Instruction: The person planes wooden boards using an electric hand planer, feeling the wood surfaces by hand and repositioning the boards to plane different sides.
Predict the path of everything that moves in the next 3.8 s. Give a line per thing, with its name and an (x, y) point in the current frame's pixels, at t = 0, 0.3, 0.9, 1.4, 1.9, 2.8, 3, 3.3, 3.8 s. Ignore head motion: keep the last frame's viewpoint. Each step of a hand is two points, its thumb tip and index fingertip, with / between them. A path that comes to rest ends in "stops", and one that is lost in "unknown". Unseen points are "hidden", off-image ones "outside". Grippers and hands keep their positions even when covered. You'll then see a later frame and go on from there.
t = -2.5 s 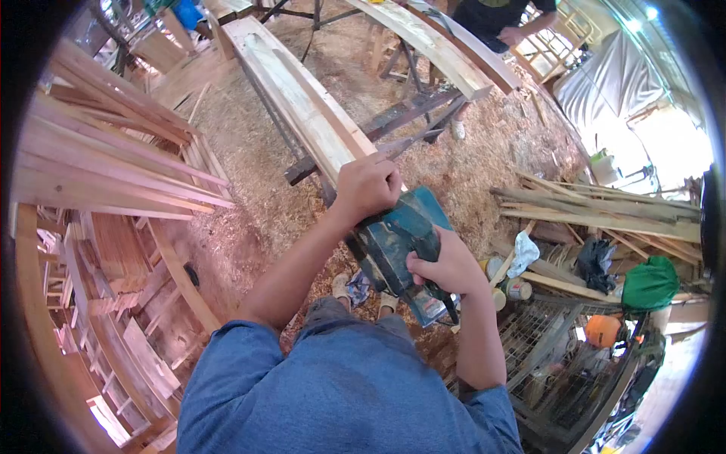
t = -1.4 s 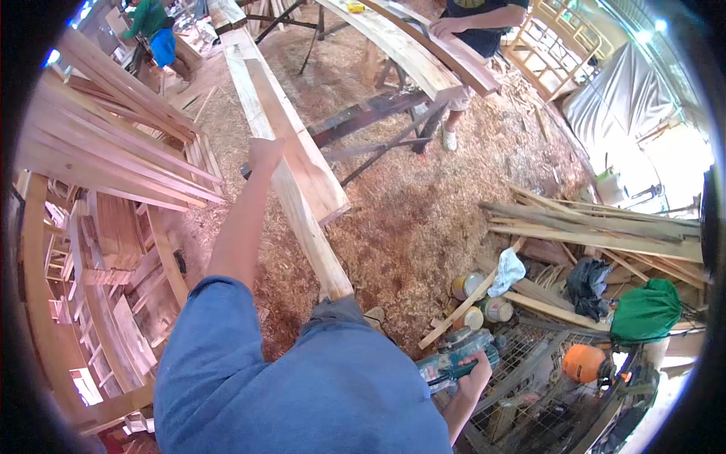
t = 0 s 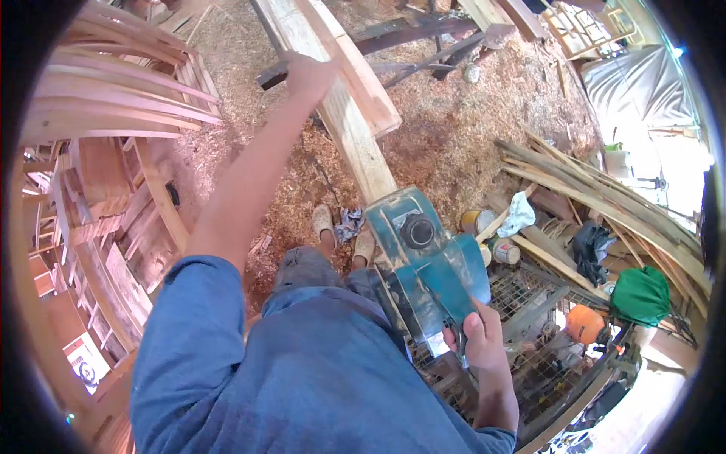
teal electric hand planer: (431, 267) (427, 268) (409, 254) (393, 218) (370, 166) (322, 76) (310, 58) (292, 26) outside
narrow pale wooden board: (326, 91) (323, 84) (324, 55) stops
left hand: (339, 61)/(289, 53) (336, 66)/(283, 53) (485, 239)/(474, 221) (478, 211)/(459, 195) (450, 149)/(439, 144) (409, 61)/(401, 64) (392, 42)/(388, 46) (364, 12)/(363, 19) outside
right hand: (467, 312)/(446, 304) (468, 306)/(442, 305) (451, 276)/(430, 293) (435, 217)/(416, 253) (409, 135)/(387, 181) (346, 18)/(323, 66) outside/(310, 42) outside/(291, 10) outside

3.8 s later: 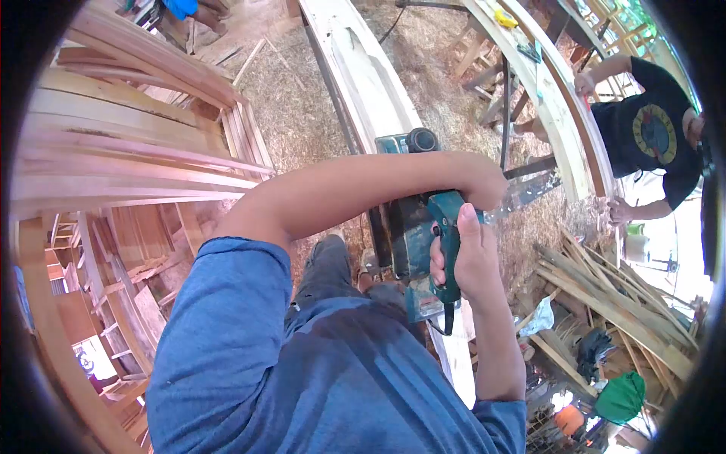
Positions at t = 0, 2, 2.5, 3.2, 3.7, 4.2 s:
teal electric hand planer: (424, 221) hidden (477, 344) (369, 441) (497, 382) (501, 235)
narrow pale wooden board: (380, 125) (380, 125) (380, 125) (410, 223) (387, 167) (383, 151)

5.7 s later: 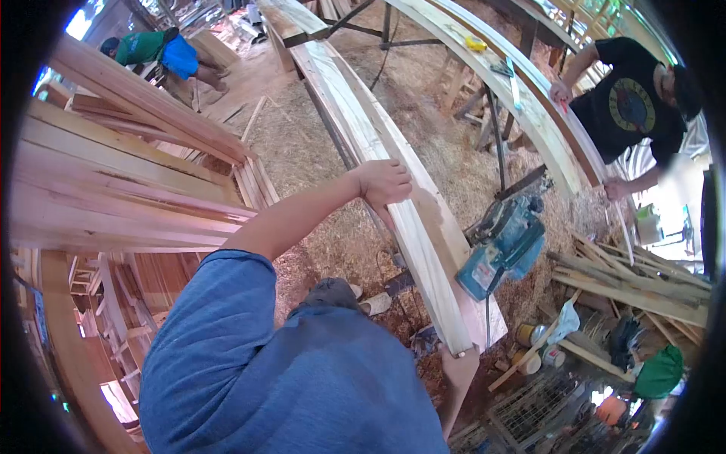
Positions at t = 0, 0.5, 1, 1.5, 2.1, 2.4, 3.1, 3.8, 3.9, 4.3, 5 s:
narrow pale wooden board: (391, 193) (381, 179) (372, 147) (349, 84) (319, 25) (305, 9) (293, 6) (290, 2) (292, 0) (285, 9) (285, 9)
left hand: (388, 226)/(397, 189) (376, 154)/(363, 136) (352, 115)/(339, 120) (320, 57)/(323, 60) (289, 26)/(278, 24) (282, 33)/(279, 26) (283, 34)/(282, 32) (284, 33)/(283, 31) (286, 28)/(283, 28) (306, 47)/(301, 48) (290, 215)/(309, 214)
right hand: (440, 350)/(469, 337) (479, 334)/(470, 331) (453, 299)/(447, 292) (414, 219)/(426, 224) (362, 60)/(379, 55) (333, 26)/(346, 22) (303, 23)/(316, 7) (299, 24)/(313, 8) (299, 23)/(317, 8) (304, 77)/(313, 79) (247, 292)/(251, 289)

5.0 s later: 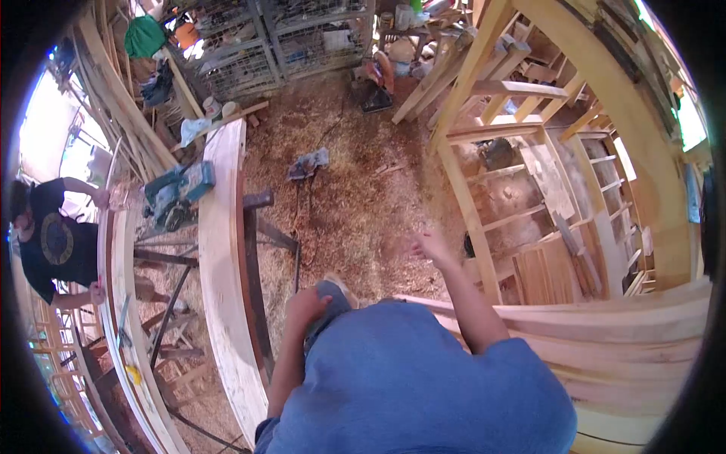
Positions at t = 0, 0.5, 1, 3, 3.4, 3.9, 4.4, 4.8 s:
wide pale board with rough edge: (429, 89) (429, 89) (436, 67) (332, 108) (318, 116) (293, 169) (263, 199) (234, 212)
left hand: (330, 298)/(315, 294) (312, 180)/(301, 179) (308, 159)/(300, 167) (309, 203)/(321, 196) (306, 212)/(308, 214) (295, 260)/(292, 265) (264, 282)/(265, 278) (268, 181)/(276, 175)
right hand: (411, 236)/(409, 240) (410, 130)/(410, 138) (442, 20)/(450, 26) (330, 8)/(319, 19) outside (335, 23)/(318, 14) (309, 68)/(301, 67) (268, 126)/(258, 133)

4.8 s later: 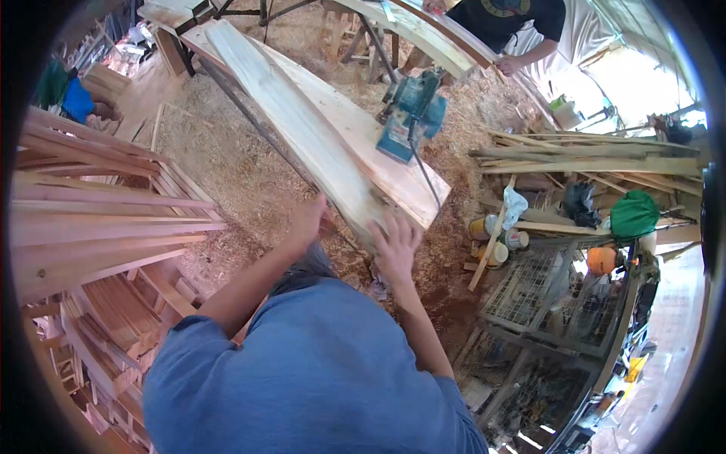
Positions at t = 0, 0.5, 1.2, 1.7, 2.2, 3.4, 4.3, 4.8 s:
teal electric hand planer: (413, 113) (413, 113) (449, 142) (494, 235) (469, 245) (414, 195) (333, 124) (311, 104)
wide pale board with rough edge: (304, 134) (304, 151) (304, 138) stops
left hand: (319, 194)/(326, 209) (362, 218)/(368, 227) (371, 213)/(368, 227) (439, 190)/(424, 197) (512, 206)/(496, 195) (454, 148)/(443, 149) (372, 80)/(369, 83) (346, 58)/(345, 60)
right hand: (379, 245)/(373, 225) (413, 178)/(413, 159) (458, 113)/(457, 116) (520, 237)/(518, 243) (511, 239)/(501, 252) (441, 164)/(441, 190) (331, 71)/(328, 102) (300, 48)/(302, 78)

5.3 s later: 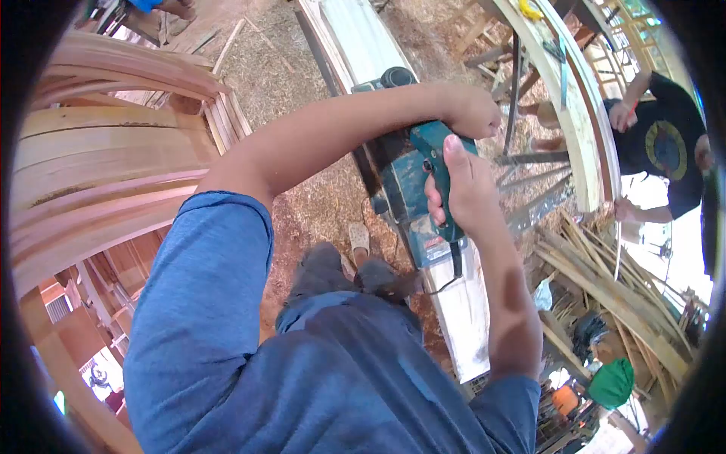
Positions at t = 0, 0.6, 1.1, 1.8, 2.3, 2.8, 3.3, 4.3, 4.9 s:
teal electric hand planer: (413, 170) (375, 66) (344, 9) outside (455, 316) (442, 427) (489, 395) (487, 369) (483, 325)
wide pale board with rough edge: (417, 187) (417, 187) (417, 187) (417, 187) (402, 151) (420, 208) (442, 242) stops
left hand: (492, 133)/(485, 130) (451, 51)/(442, 55) outside/(412, 5) outside (374, 65)/(365, 34) (404, 86)/(378, 49) (517, 325)/(519, 320) (526, 361)/(521, 352) (527, 306)/(517, 298)
right hand: (451, 132)/(432, 175) (390, 21)/(385, 61) outside/(350, 4) outside (443, 347)/(460, 334) (444, 440)/(452, 434) (481, 426)/(489, 415) (497, 401)/(503, 387) (494, 357)/(498, 340)

